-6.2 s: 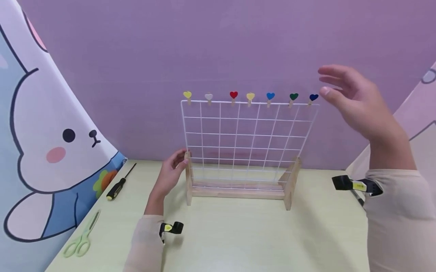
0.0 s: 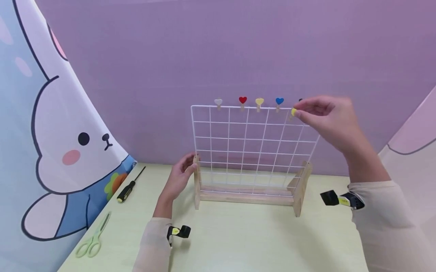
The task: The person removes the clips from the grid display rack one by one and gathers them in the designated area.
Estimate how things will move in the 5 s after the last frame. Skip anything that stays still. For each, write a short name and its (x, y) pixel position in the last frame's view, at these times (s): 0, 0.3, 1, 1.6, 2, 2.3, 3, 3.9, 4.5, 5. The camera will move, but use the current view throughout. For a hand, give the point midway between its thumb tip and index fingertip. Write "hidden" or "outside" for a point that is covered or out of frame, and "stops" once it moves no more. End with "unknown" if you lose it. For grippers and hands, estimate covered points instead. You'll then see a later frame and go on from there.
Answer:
yellow heart clip: (293, 113) (307, 126) (321, 157) (324, 176) (320, 189) (318, 195) (312, 201) stops
right hand: (293, 111) (308, 126) (324, 158) (326, 176) (321, 189) (319, 197) (312, 201) (308, 202) (308, 202) (313, 198)

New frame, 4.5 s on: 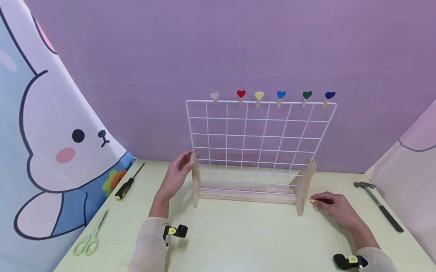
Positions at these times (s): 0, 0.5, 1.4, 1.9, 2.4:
right hand: (311, 201) (317, 196) (361, 119) (371, 80) (343, 65)

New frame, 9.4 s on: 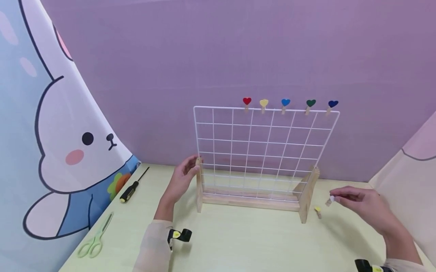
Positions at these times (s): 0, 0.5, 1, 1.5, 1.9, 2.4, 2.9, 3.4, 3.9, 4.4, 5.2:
white heart clip: (331, 199) (334, 210) (327, 213) stops
right hand: (332, 196) (335, 207) (326, 210) (325, 210) (325, 209) (324, 208) (323, 210) (324, 209) (349, 174) (369, 122) (327, 85)

